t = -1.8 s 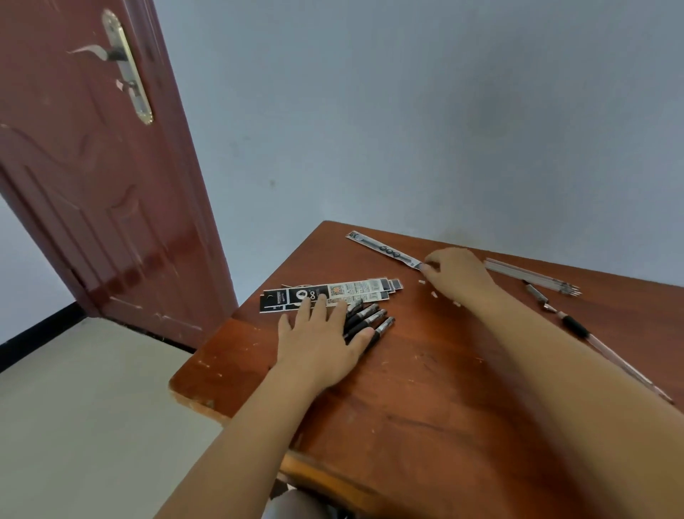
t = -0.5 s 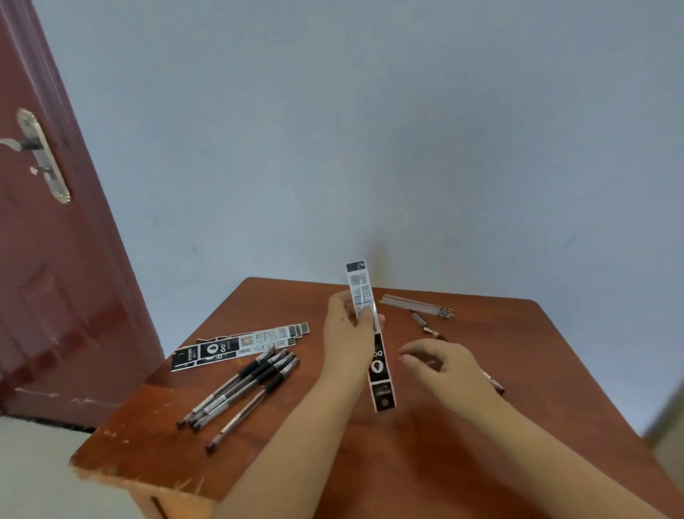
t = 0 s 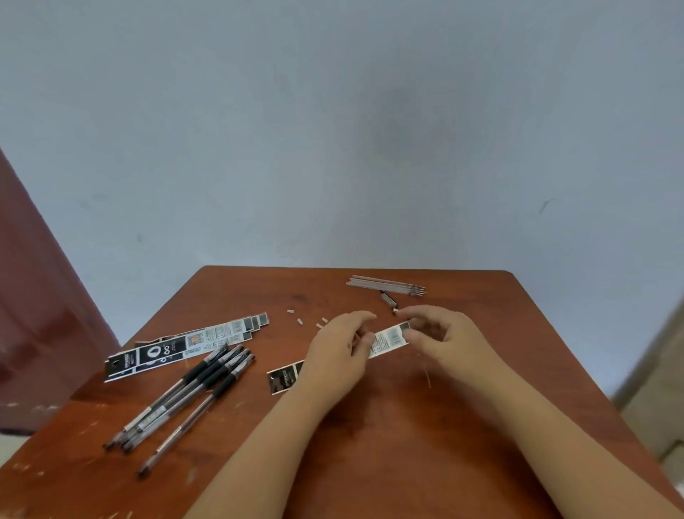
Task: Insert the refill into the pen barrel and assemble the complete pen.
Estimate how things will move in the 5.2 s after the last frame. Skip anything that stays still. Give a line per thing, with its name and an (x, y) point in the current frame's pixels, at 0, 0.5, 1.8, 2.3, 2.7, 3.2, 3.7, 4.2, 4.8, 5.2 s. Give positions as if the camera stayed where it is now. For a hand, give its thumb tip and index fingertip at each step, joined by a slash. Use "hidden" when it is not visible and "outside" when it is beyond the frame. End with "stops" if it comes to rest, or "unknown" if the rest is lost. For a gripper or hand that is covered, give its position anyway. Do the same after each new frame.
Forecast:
black and white refill sleeve: (340, 357) (334, 363) (294, 343) (193, 338) (198, 349) stops
black ink refill: hidden hidden (409, 310) (378, 322) (363, 335) (347, 353) (346, 370) (296, 328) (264, 315) (266, 317)
tiny white refill tip protector: hidden hidden hidden hidden (408, 329) (393, 355) (392, 370) (353, 346) (319, 326) hidden
left hand: (369, 325)/(377, 307) (380, 347)/(387, 326) (333, 335)/(335, 328) (241, 316)/(241, 299) (253, 313)/(255, 299) (364, 356)/(369, 360) (367, 366)/(373, 369) (301, 318)/(309, 312) (264, 303)/(271, 298) (265, 303)/(271, 297)
right hand: (401, 330)/(387, 317) (401, 346)/(399, 350) (453, 297)/(452, 301) (424, 312)/(422, 318) (406, 322)/(408, 330) (389, 352)/(387, 363) (384, 371)/(382, 374) (394, 353)/(384, 342) (311, 310)/(314, 307) (307, 311)/(310, 309)

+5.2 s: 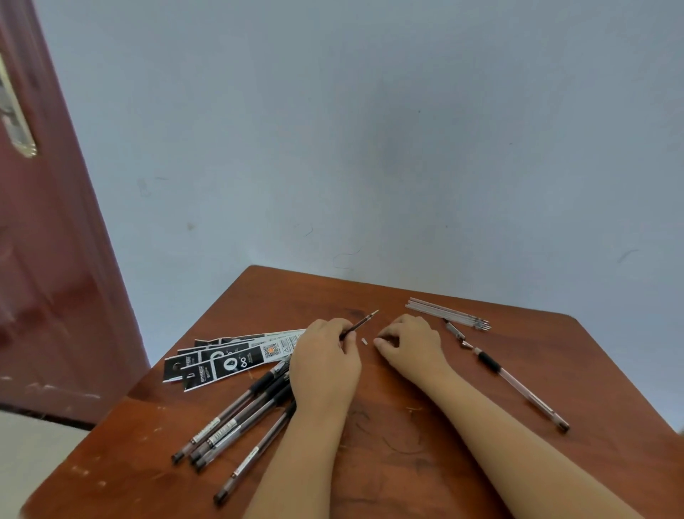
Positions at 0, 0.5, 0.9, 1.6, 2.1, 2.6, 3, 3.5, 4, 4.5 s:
black ink refill: (344, 334) (379, 350) (423, 338) (419, 322) (421, 322) (453, 336) (444, 316) hidden hidden hidden
clear pen barrel with black grip: (518, 387) (516, 378) (537, 379) (543, 373) (543, 374) (541, 372) (509, 366) (428, 348) (419, 359) (429, 364)
silver pen nose cone: (467, 345) (467, 345) (467, 345) (467, 345) (467, 345) (467, 345) (467, 345) (466, 345) (480, 356) (471, 362)
left hand: (347, 319)/(350, 313) (381, 346)/(387, 344) (438, 325)/(445, 318) (398, 307)/(411, 311) (406, 306)/(417, 310) (456, 340)/(470, 341) (452, 331)/(469, 334) (437, 331)/(443, 325) (437, 344)/(438, 333) (445, 353)/(448, 343)
right hand: (374, 331)/(373, 328) (499, 362)/(503, 355) (498, 366)/(492, 360) (505, 362)/(496, 352) (502, 366)/(492, 356) (495, 369)/(483, 354) (500, 359)/(489, 348) (470, 334)/(469, 331) (481, 355)/(474, 351) (473, 359)/(464, 351)

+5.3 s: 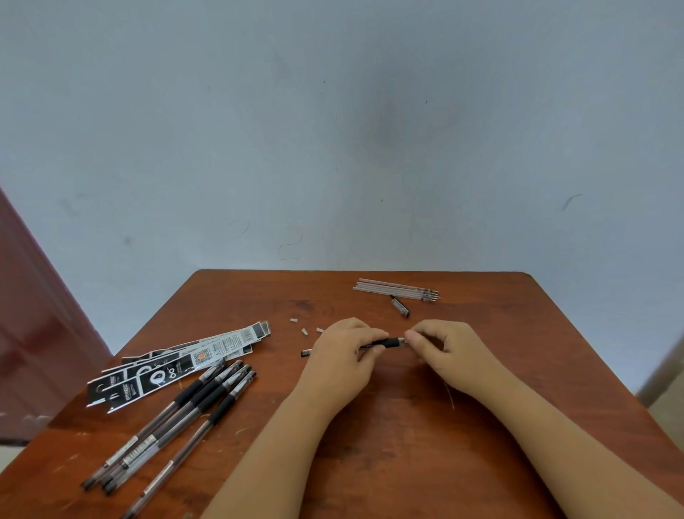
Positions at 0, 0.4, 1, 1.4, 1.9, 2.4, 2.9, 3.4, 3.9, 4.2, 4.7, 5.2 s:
clear pen barrel with black grip: (352, 348) (351, 344) (350, 344) (329, 334) (321, 331) (338, 336) (350, 344) (352, 361) (358, 362) (331, 365) (222, 437) (207, 448)
silver pen nose cone: (404, 341) (404, 335) (402, 343) (381, 319) (370, 313) (388, 326) hidden hidden hidden hidden hidden hidden
clear and black pen cap: (400, 306) (400, 306) (400, 306) (400, 306) (390, 304) (418, 329) (407, 340) (413, 356) (415, 349) (382, 344) (267, 382) (253, 392)
left hand: (383, 333)/(392, 315) (380, 332)/(389, 315) (380, 336)/(389, 320) (355, 316)/(362, 299) (342, 310)/(349, 293) (362, 325)/(370, 311) (376, 335)/(382, 317) (386, 350)/(393, 341) (388, 347)/(389, 341) (358, 344)/(362, 335) (249, 402)/(246, 385) (216, 420)/(228, 390)
right hand: (398, 331)/(402, 352) (401, 328)/(395, 340) (395, 336)/(387, 338) (414, 308)/(401, 303) (396, 301)/(392, 297) (420, 332)/(411, 319) (410, 348)/(399, 339) (411, 364)/(401, 357) (411, 353)/(402, 342) (399, 360)/(390, 324) (389, 365)/(383, 338) (390, 366)/(384, 338)

